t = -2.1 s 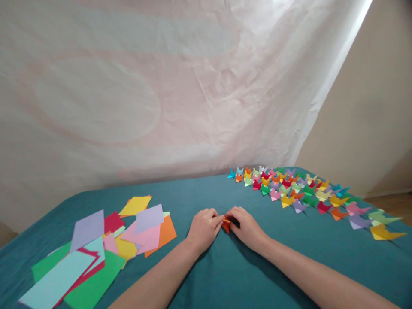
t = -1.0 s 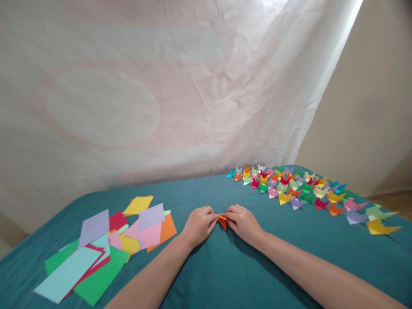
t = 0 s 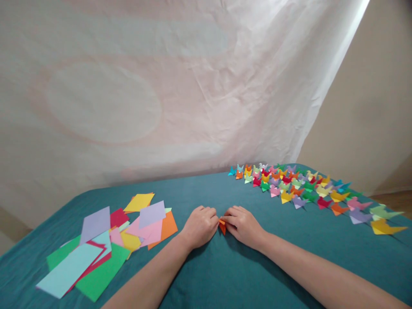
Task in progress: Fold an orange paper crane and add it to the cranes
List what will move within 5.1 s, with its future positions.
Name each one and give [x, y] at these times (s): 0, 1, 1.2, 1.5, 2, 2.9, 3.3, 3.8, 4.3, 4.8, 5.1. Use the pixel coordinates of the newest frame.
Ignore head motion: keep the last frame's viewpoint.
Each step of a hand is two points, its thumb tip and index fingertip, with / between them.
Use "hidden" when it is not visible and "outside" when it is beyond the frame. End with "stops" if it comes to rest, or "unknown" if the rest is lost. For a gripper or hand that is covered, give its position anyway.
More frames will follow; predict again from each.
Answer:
left hand: [218, 223]/[214, 226] [219, 222]/[216, 226] [218, 222]/[216, 225] [218, 222]/[215, 225] [216, 224]/[219, 224] [216, 222]/[216, 224] [213, 224]/[223, 222] stops
right hand: [225, 224]/[220, 223] [223, 224]/[221, 225] [223, 225]/[220, 223] [223, 224]/[224, 227] [224, 223]/[223, 227] [224, 226]/[222, 226] [226, 229]/[221, 227] [231, 228]/[220, 225] stops

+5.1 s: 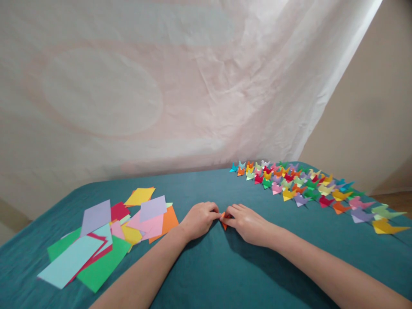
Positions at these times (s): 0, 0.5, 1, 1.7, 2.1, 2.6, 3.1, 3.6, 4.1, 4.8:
left hand: [216, 217]/[222, 219] [217, 218]/[221, 220] [217, 219]/[220, 220] [218, 220]/[223, 219] [221, 224]/[226, 223] [222, 223]/[227, 217] [220, 220]/[227, 214] [218, 227]/[230, 220] [213, 231]/[230, 224] [214, 233]/[229, 223]
right hand: [232, 224]/[223, 222] [236, 228]/[223, 224] [237, 234]/[223, 226] [247, 242]/[223, 232] [246, 242]/[225, 232] [245, 243]/[224, 232] [243, 242]/[224, 231] [245, 244]/[225, 231] [241, 242]/[224, 230] [241, 246]/[228, 240]

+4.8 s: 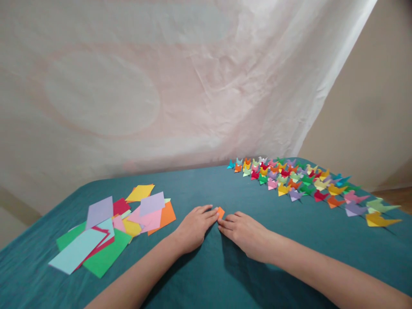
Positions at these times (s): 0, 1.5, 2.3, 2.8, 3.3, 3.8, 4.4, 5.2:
right hand: [232, 237]/[221, 232] [235, 214]/[222, 213] [227, 219]/[215, 214] [228, 220]/[214, 216] [228, 220]/[215, 214] [228, 220]/[215, 214] [230, 225]/[215, 215] [230, 233]/[217, 215]

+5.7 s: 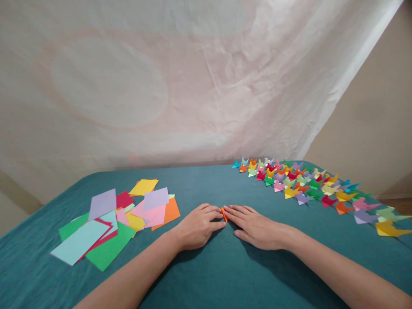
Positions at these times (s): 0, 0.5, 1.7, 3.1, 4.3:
left hand: [219, 229]/[229, 227] [211, 221]/[226, 214] [213, 222]/[228, 213] [223, 224]/[229, 215] [223, 224]/[227, 215]
right hand: [237, 235]/[223, 213] [235, 238]/[222, 216] [231, 216]/[225, 212] [231, 209]/[229, 207] [234, 219]/[226, 213]

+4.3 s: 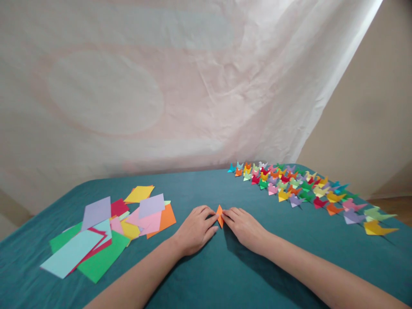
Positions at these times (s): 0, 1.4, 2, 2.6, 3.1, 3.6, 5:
left hand: [218, 229]/[222, 220] [217, 228]/[220, 216] [217, 227]/[220, 216] [218, 233]/[223, 216] [221, 239]/[225, 216] stops

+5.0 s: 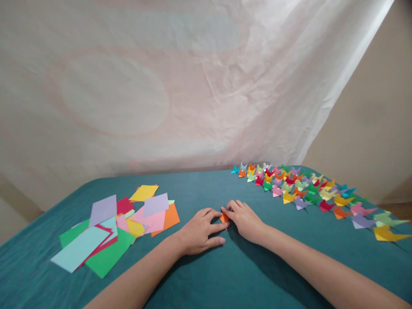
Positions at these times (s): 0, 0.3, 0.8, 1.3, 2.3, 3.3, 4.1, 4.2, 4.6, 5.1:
left hand: [225, 243]/[231, 226] [225, 244]/[231, 229] [224, 243]/[230, 228] [220, 230]/[226, 224] [219, 227]/[223, 219] [223, 236]/[230, 217] [224, 234]/[231, 219] [223, 231]/[229, 220] [219, 228]/[227, 224] [218, 228]/[227, 225]
right hand: [230, 217]/[222, 211] [227, 214]/[221, 208] [238, 225]/[225, 219] [240, 227]/[224, 220] [239, 225]/[225, 219] [239, 227]/[225, 220] [239, 224]/[225, 218] [239, 224]/[226, 218] [240, 225]/[226, 219] [244, 226]/[226, 220]

